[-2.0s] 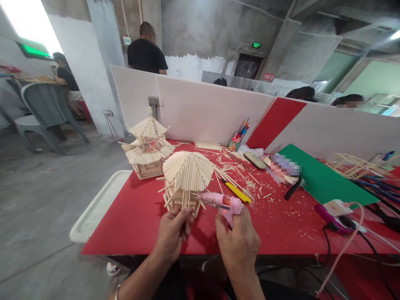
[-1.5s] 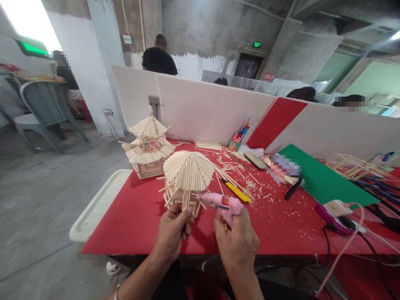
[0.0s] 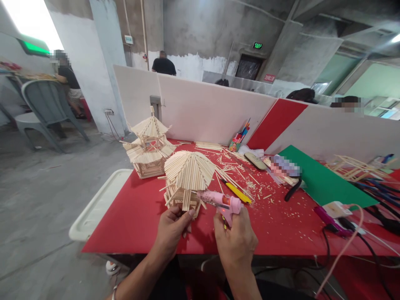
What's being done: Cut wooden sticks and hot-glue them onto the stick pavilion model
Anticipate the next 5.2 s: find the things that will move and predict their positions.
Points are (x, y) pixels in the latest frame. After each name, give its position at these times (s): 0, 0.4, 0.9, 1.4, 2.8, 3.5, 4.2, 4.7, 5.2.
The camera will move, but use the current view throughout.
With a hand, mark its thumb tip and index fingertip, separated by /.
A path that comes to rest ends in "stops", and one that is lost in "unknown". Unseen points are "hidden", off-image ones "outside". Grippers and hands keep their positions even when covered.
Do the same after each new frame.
pink hot glue gun: (225, 203) (225, 202) (224, 201) (223, 202) (266, 216) (264, 219) stops
left hand: (196, 209)/(191, 214) (196, 209)/(191, 213) (196, 211)/(191, 214) (196, 211)/(191, 214) (182, 198)/(189, 209) (182, 198)/(188, 210) (181, 192)/(182, 207) (181, 192)/(182, 207) (173, 192)/(179, 206)
right hand: (222, 210)/(228, 205) (221, 209)/(228, 204) (220, 208)/(227, 203) (219, 207)/(228, 204) (267, 226)/(266, 224) (200, 219)/(191, 203) (192, 210)/(185, 196) (192, 210)/(185, 195) (188, 216)/(181, 199)

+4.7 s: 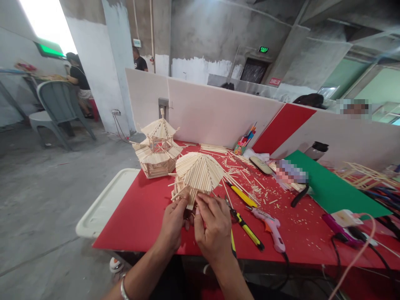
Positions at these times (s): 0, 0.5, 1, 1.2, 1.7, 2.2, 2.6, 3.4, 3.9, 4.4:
long wooden stick: hidden hidden hidden hidden (232, 229) (184, 225) (180, 234) (177, 229) stops
left hand: (191, 193)/(191, 207) (182, 192)/(188, 206) (176, 205)/(183, 217) (177, 208)/(183, 220) (200, 228)/(203, 234) (189, 224)/(191, 228) (189, 217)/(191, 218) (188, 213)/(188, 215) stops
right hand: (201, 210)/(194, 196) (198, 217)/(191, 200) (227, 186)/(230, 185) (223, 181)/(227, 179) (234, 220)/(231, 220) (204, 231)/(198, 228) (199, 214)/(196, 199) (198, 213)/(192, 195) stops

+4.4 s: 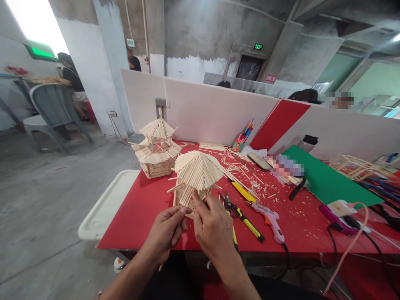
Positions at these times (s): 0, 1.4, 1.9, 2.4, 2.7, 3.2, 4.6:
yellow and black cutters: (235, 212) (239, 215) (251, 247) (248, 249) (247, 250) (248, 253) (252, 249)
long wooden stick: (179, 226) (217, 221) (225, 219) (224, 222) (226, 227) (233, 231) (213, 209)
left hand: (189, 208)/(191, 213) (223, 220)/(225, 228) (234, 216)/(232, 231) (232, 220)/(228, 237) (235, 225)/(234, 240) (246, 230)/(241, 244) (235, 206)/(231, 186)
right hand: (198, 210)/(193, 192) (252, 239)/(251, 216) (274, 285)/(254, 237) unknown

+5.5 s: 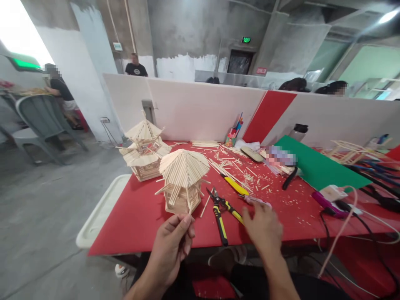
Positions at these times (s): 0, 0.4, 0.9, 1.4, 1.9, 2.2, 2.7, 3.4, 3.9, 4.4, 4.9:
pink hot glue gun: (259, 203) (261, 204) (231, 198) (212, 199) (209, 200) (210, 201) (206, 204) (211, 201) stops
short wooden stick piece: (189, 210) (180, 207) (180, 206) (178, 202) (178, 200) (178, 201) (178, 200) (178, 196) stops
left hand: (192, 215)/(192, 225) (182, 211)/(178, 220) (181, 212)/(179, 217) (179, 209)/(175, 216) (179, 208)/(175, 216) (179, 210)/(174, 217) (178, 209)/(175, 216) (180, 203)/(179, 209) (174, 200)/(175, 205) (177, 204)/(177, 206) (177, 204)/(177, 206)
right hand: (244, 209)/(250, 204) (263, 213)/(267, 210) (222, 209)/(234, 212) (214, 205)/(218, 205) (215, 206)/(217, 199) (214, 207)/(218, 200) (214, 209)/(216, 201) (215, 206)/(219, 206) stops

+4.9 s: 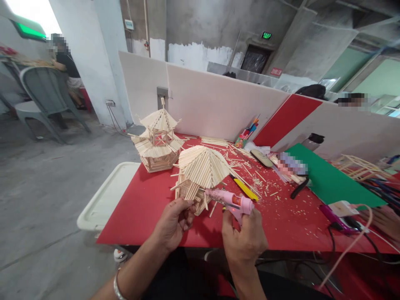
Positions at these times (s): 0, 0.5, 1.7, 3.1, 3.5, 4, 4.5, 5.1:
pink hot glue gun: (234, 203) (234, 202) (234, 203) (272, 213) (275, 216) stops
long wooden stick: (214, 208) (214, 208) (214, 208) (214, 208) (241, 205) (268, 243) (249, 264) (211, 225)
left hand: (193, 201)/(193, 203) (189, 198)/(191, 202) (193, 200)/(193, 202) (215, 217)/(218, 219) (213, 213)/(215, 214) (215, 247)/(218, 254) (216, 239)/(213, 238) (199, 217)/(194, 221)
right hand: (233, 207)/(238, 205) (233, 207)/(238, 206) (232, 206)/(238, 205) (270, 216)/(280, 217) (236, 227)/(244, 211) (238, 218)/(233, 212) (210, 223)/(201, 230) (209, 210)/(205, 199)

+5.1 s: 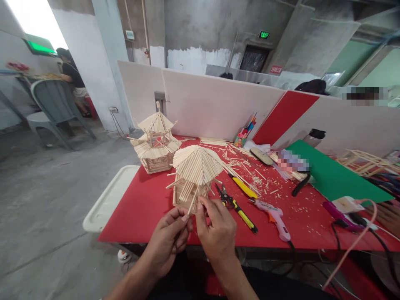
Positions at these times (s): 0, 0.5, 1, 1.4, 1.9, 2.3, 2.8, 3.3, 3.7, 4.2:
yellow and black cutters: (230, 204) (230, 204) (230, 204) (230, 204) (230, 204) (230, 204) (228, 205) (251, 246) (242, 247) (242, 244)
long wooden stick: (189, 214) (187, 214) (187, 214) (186, 214) (186, 214) (186, 214) (211, 234) (223, 214) (224, 213) (226, 218)
left hand: (191, 214)/(188, 218) (191, 208)/(190, 209) (192, 205)/(188, 211) (191, 204)/(187, 212) (191, 204)/(187, 212) (191, 204)/(186, 212) (212, 229)/(207, 243) (227, 211)/(223, 219) (228, 212)/(225, 220) (229, 215)/(228, 225)
right hand: (202, 207)/(199, 197) (202, 207)/(199, 196) (201, 207)/(198, 196) (202, 207)/(199, 196) (202, 208)/(199, 196) (201, 207)/(198, 196) (225, 222)/(243, 207) (275, 274)/(244, 261) (258, 286)/(237, 234) (251, 268)/(238, 232)

